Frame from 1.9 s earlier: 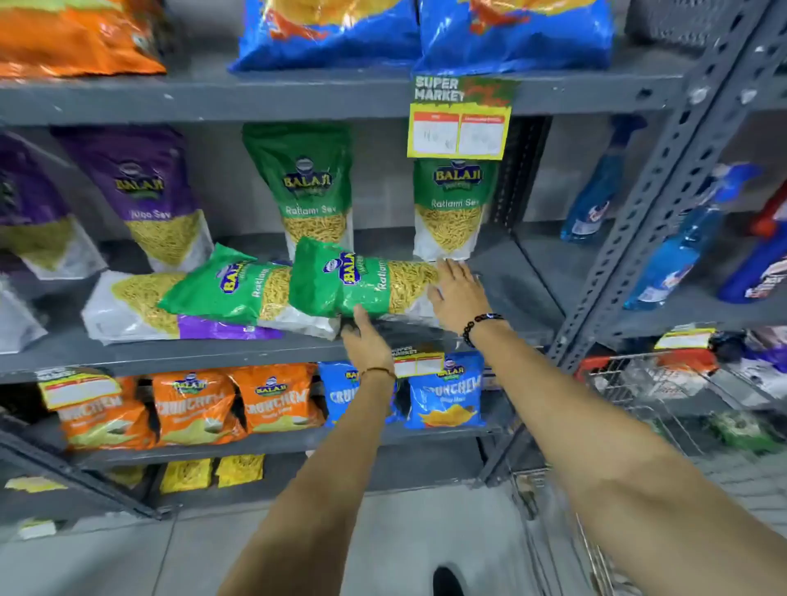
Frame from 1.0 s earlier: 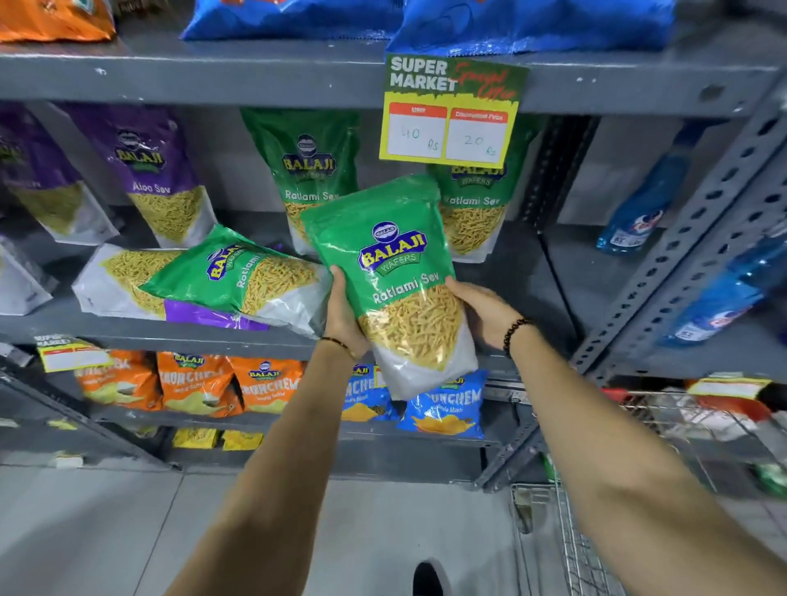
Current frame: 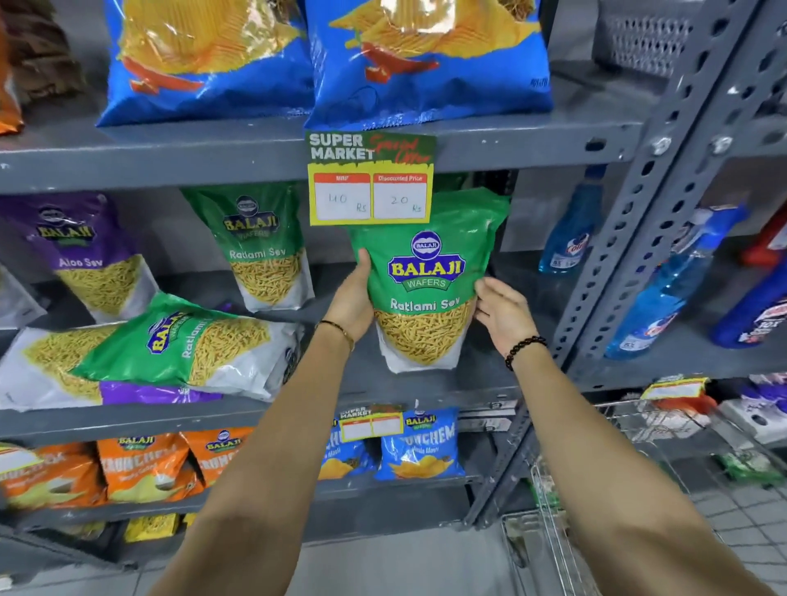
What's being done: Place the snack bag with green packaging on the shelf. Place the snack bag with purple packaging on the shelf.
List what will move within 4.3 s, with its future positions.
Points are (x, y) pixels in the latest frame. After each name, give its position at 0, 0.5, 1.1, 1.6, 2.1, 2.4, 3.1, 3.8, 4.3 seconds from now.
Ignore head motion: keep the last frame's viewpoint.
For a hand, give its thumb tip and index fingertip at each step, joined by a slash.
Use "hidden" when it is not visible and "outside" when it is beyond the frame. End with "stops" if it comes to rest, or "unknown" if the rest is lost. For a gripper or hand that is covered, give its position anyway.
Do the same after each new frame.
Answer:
green Ratlami Sev snack bag: (424, 280) (441, 286) (450, 295) stops
green Ratlami Sev snack bag: (191, 349) (191, 349) (191, 349) (199, 346) (214, 344) (182, 336) (239, 295) (265, 291) (265, 291)
purple Aloo Sev snack bag: (68, 371) (68, 371) (68, 371) (68, 371) (68, 371) (68, 371) (68, 371) (103, 366) (90, 368)
left hand: (367, 249)/(397, 250) (380, 266)/(403, 267) (210, 376)/(257, 389) (174, 353)/(209, 373) (158, 342)/(204, 359) (136, 320)/(170, 337) (187, 287)/(221, 288) (173, 301)/(179, 296) (64, 336)/(75, 340)
right hand: (474, 288)/(472, 280) (482, 290)/(478, 280) (329, 357)/(338, 344) (229, 311)/(251, 304) (248, 327)/(273, 337) (202, 345)/(230, 337) (287, 309)/(274, 306) (316, 331)/(330, 329) (157, 379)/(174, 389)

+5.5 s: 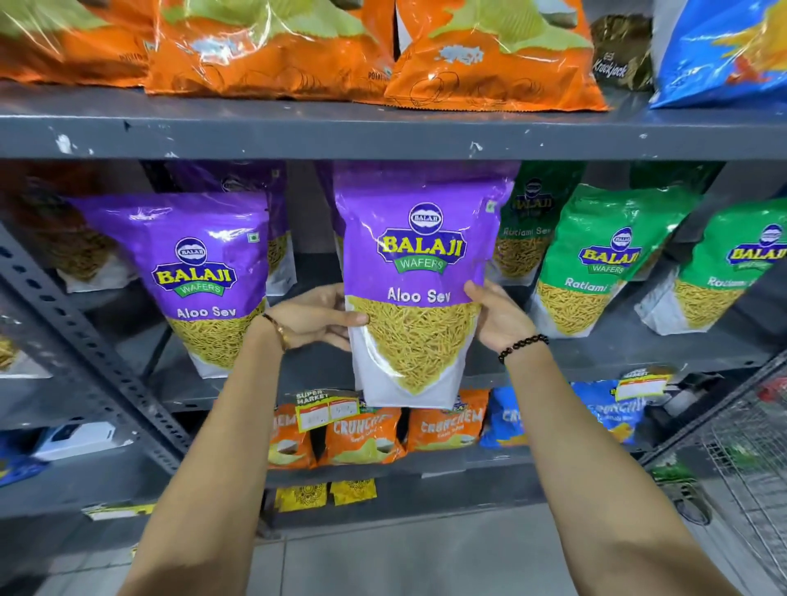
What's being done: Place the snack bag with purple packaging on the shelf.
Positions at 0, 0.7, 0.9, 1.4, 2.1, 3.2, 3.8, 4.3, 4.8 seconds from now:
purple Aloo Sev snack bag: (418, 283) (392, 271) (390, 270) (387, 273) (388, 283) stops
purple Aloo Sev snack bag: (199, 280) (199, 280) (199, 280) (199, 280) (199, 280) (199, 280) (199, 280) (218, 280) (216, 284)
left hand: (374, 321)/(379, 299) (352, 305)/(359, 292) (354, 329)/(353, 303) (368, 344)/(354, 328) (368, 354)/(351, 336) (321, 385)/(310, 363) (208, 386)/(172, 361) (216, 375)/(192, 348) (211, 381)/(191, 356)
right hand: (464, 289)/(445, 273) (431, 281)/(435, 275) (424, 323)/(425, 298) (403, 347)/(412, 316) (403, 357)/(416, 324) (403, 392)/(437, 350) (262, 383)/(294, 345) (256, 372)/(272, 341) (253, 375)/(271, 342)

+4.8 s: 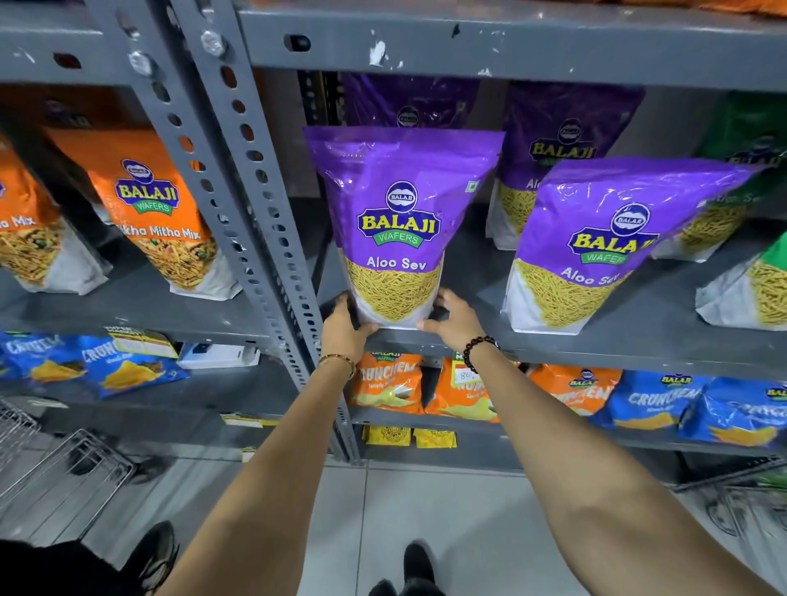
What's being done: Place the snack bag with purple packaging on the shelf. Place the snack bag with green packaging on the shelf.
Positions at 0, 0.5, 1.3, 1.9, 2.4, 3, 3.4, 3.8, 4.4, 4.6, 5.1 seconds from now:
green Ratlami Sev snack bag: (753, 289) (753, 289) (753, 289) (753, 289) outside outside outside outside outside outside outside
purple Aloo Sev snack bag: (398, 227) (399, 228) (404, 251) stops
left hand: (375, 325)/(353, 297) (373, 330)/(351, 297) (546, 366)/(523, 329) (743, 335)/(692, 305) (748, 321)/(696, 298) (725, 330)/(684, 313) (731, 337)/(694, 319) (734, 339)/(699, 321) (736, 339)/(702, 323) (735, 340)/(703, 326) (722, 364)/(672, 324)
right hand: (417, 324)/(429, 292) (420, 334)/(434, 293) (624, 371)/(652, 347) outside (777, 332)/(784, 313) (768, 337)/(764, 316) (778, 345)/(769, 326) (780, 346)/(771, 325) (783, 345)/(771, 325) (783, 349)/(771, 325) outside

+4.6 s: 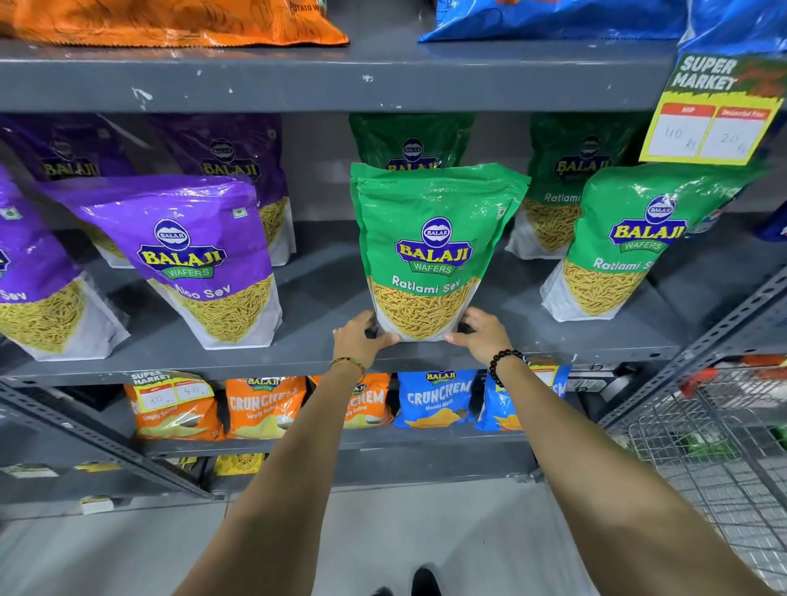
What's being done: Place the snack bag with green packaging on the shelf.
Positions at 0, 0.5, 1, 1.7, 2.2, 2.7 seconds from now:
left hand: (399, 336)/(385, 324) (392, 360)/(359, 326) (526, 364)/(500, 328) (571, 319)/(539, 295) (573, 325)/(552, 307) (575, 324)/(552, 307)
right hand: (444, 339)/(448, 318) (476, 368)/(486, 323) (592, 346)/(623, 323) (603, 318)/(609, 289) (611, 327)/(614, 296) (606, 329)/(612, 296)

